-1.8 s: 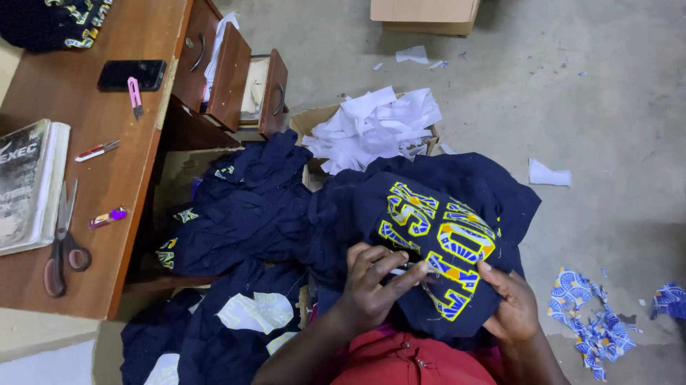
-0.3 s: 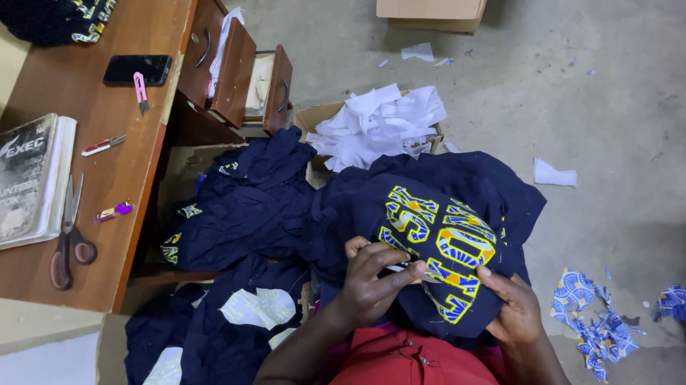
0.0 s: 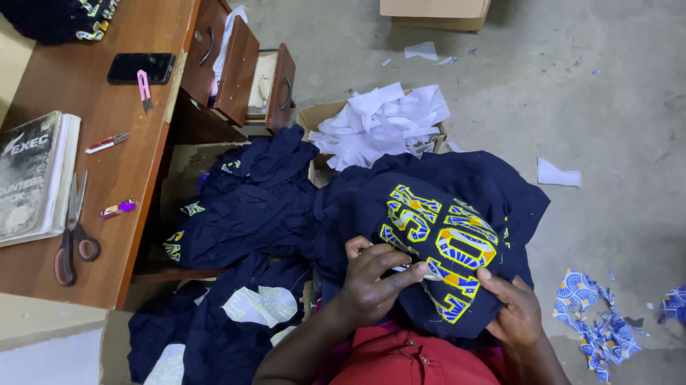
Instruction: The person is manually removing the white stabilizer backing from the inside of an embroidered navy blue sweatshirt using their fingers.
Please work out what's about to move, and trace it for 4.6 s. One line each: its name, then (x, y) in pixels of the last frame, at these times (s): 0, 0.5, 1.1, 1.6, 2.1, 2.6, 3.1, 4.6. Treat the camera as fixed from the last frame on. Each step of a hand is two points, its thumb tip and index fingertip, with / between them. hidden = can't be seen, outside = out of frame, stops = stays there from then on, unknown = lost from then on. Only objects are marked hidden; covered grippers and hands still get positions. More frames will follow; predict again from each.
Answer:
small metal thread snips: (415, 272) (412, 267) (422, 273) (426, 282) (432, 286) (429, 287) (439, 292) (429, 287)
left hand: (409, 269)/(425, 266) (422, 272)/(426, 261) (425, 277)/(437, 268) (437, 282)/(444, 274) (441, 291)/(449, 282) (439, 289)/(449, 281) (443, 294)/(457, 292) (435, 285)/(449, 281)
right hand: (469, 301)/(481, 270) (484, 269)/(467, 247) (472, 302)/(486, 272) (470, 263)/(480, 235) (472, 264)/(476, 245) (469, 266)/(472, 247) (473, 260)/(472, 237) (476, 265)/(472, 249)

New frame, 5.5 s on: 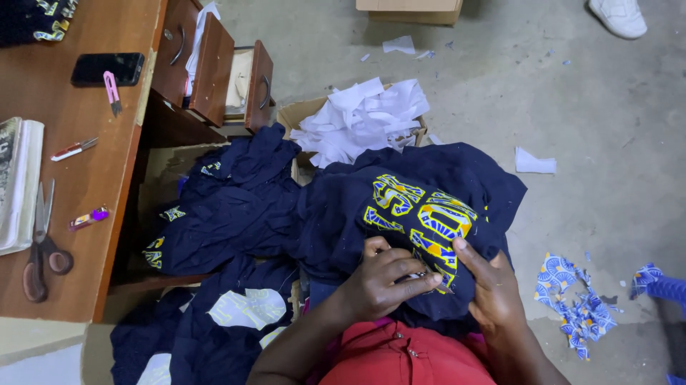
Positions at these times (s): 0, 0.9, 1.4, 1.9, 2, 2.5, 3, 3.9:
small metal thread snips: (424, 279) (411, 272) (408, 255) (416, 274) (414, 270) (422, 282) (427, 282) (426, 292)
left hand: (426, 281)/(440, 279) (427, 276)/(431, 262) (405, 261)/(410, 241) (425, 280)/(432, 267) (419, 276)/(426, 265) (430, 288)/(437, 272) (423, 282)/(437, 275) (436, 300)/(431, 281)
right hand: (458, 240)/(451, 216) (460, 255)/(461, 239) (478, 246)/(462, 240) (487, 240)/(460, 233) (482, 242)/(461, 230) (468, 245)/(455, 230) (465, 244)/(454, 229) (474, 244)/(460, 233)

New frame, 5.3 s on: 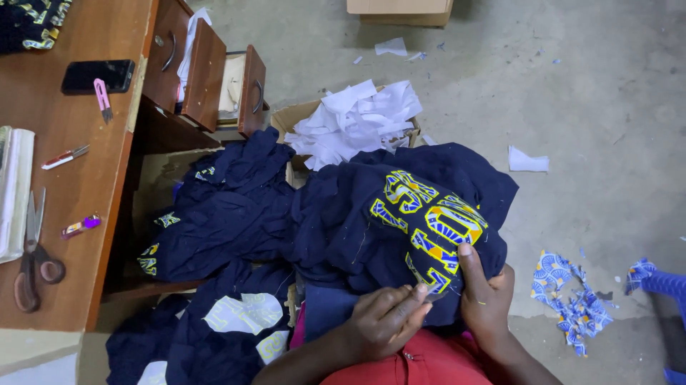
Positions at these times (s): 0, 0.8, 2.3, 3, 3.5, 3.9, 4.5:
small metal thread snips: (419, 297) (424, 295) (429, 286) (421, 278) (421, 278) (424, 282) (424, 283)
left hand: (429, 306)/(421, 287) (433, 303)/(425, 287) (432, 291)/(434, 278) (429, 276)/(435, 269) (424, 277)/(432, 269) (429, 279)/(432, 272) (427, 282)/(434, 276)
right hand: (464, 245)/(453, 237) (466, 250)/(456, 236) (481, 251)/(471, 230) (461, 266)/(453, 243) (463, 261)/(448, 244) stops

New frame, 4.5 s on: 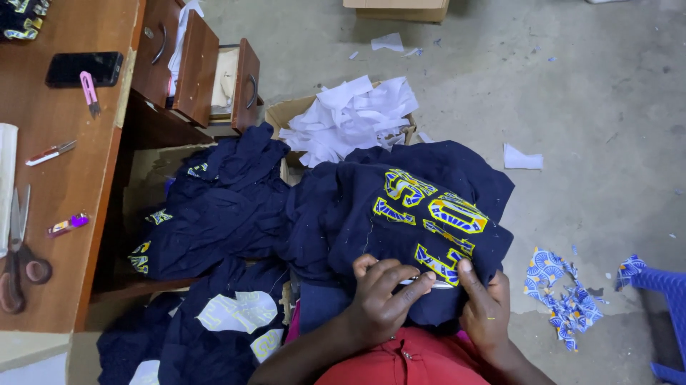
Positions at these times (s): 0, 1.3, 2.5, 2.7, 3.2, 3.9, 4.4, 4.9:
navy sweatshirt with yellow and blue ISK LIONS lettering: (411, 219) (410, 224) (404, 225) (401, 226) (405, 226) (400, 232) (408, 235) (397, 236)
small metal thread snips: (421, 283) (392, 274) (401, 282) (405, 282) (404, 263) (402, 277) (415, 332) (352, 208)
left hand: (424, 283)/(432, 276) (395, 266)/(397, 263) (411, 288)/(410, 269) (415, 291)/(418, 274) (403, 277)/(412, 260) (420, 284)/(426, 272) (410, 344)/(442, 324) (353, 205)/(340, 179)
right hand: (461, 260)/(448, 244) (452, 292)/(474, 270) (484, 272)/(444, 254) (468, 266)/(451, 250) (464, 275)/(461, 246) (489, 282)/(442, 257) (461, 283)/(458, 251) (399, 306)/(390, 275)

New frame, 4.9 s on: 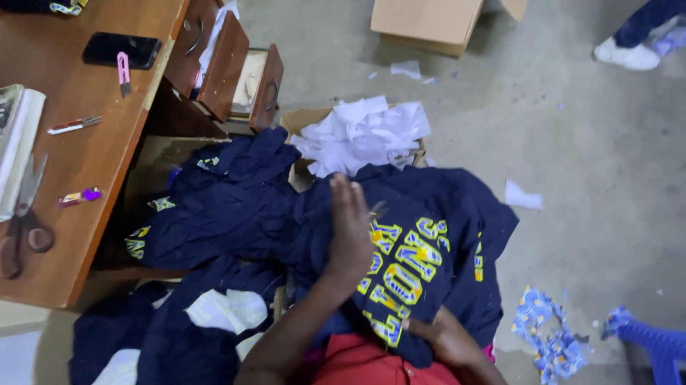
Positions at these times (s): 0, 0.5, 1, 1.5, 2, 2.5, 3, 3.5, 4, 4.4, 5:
small metal thread snips: (370, 219) (422, 327) (367, 247) (403, 270) (409, 273) (406, 274) (405, 274) (403, 289) (405, 294) (409, 291) (398, 279)
left hand: (371, 216)/(361, 191) (407, 319)/(440, 314) (371, 247)/(371, 214) (401, 280)/(406, 254) (402, 280)/(416, 258) (399, 278)/(411, 258) (405, 278)/(409, 255) (393, 292)/(401, 277) (401, 298)/(407, 282) (398, 296)/(410, 281) (391, 282)/(397, 270)
right hand: (404, 322)/(396, 291) (445, 255)/(433, 247) (449, 282)/(448, 252) (456, 293)/(455, 258) (455, 297)/(454, 261) (451, 303)/(452, 268) (452, 297)/(456, 265) (471, 276)/(466, 254) (476, 277)/(460, 257) (472, 274)/(453, 258) (473, 277)/(461, 261)

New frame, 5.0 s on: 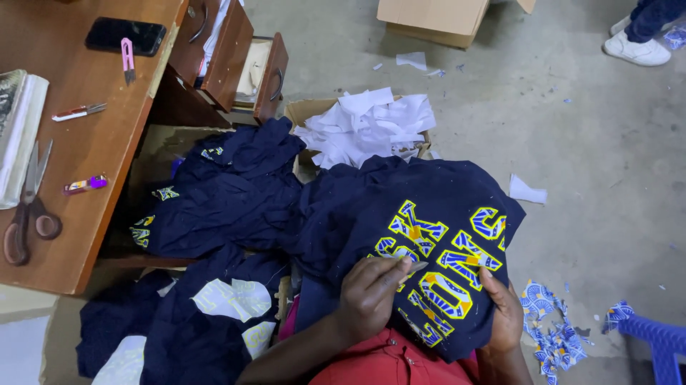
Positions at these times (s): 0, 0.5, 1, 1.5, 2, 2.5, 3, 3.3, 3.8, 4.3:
small metal thread snips: (407, 271) (417, 279) (415, 280) (420, 280) (421, 266) (417, 284) stops
left hand: (400, 273)/(407, 261) (408, 282)/(417, 269) (403, 286)/(417, 275) (404, 285)/(422, 272) (411, 270)/(424, 256) (411, 288)/(421, 276) (408, 287)/(430, 283) (406, 285)/(419, 274) (408, 288)/(422, 277) (409, 289)/(428, 285)
right hand: (481, 271)/(468, 254) (478, 272)/(466, 253) (479, 271)/(469, 252) (486, 270)/(474, 249) (491, 273)/(471, 246) (474, 274)/(467, 257) (471, 282)/(469, 266) (467, 304)/(473, 279) (473, 296)/(471, 278) (465, 304)/(469, 281)

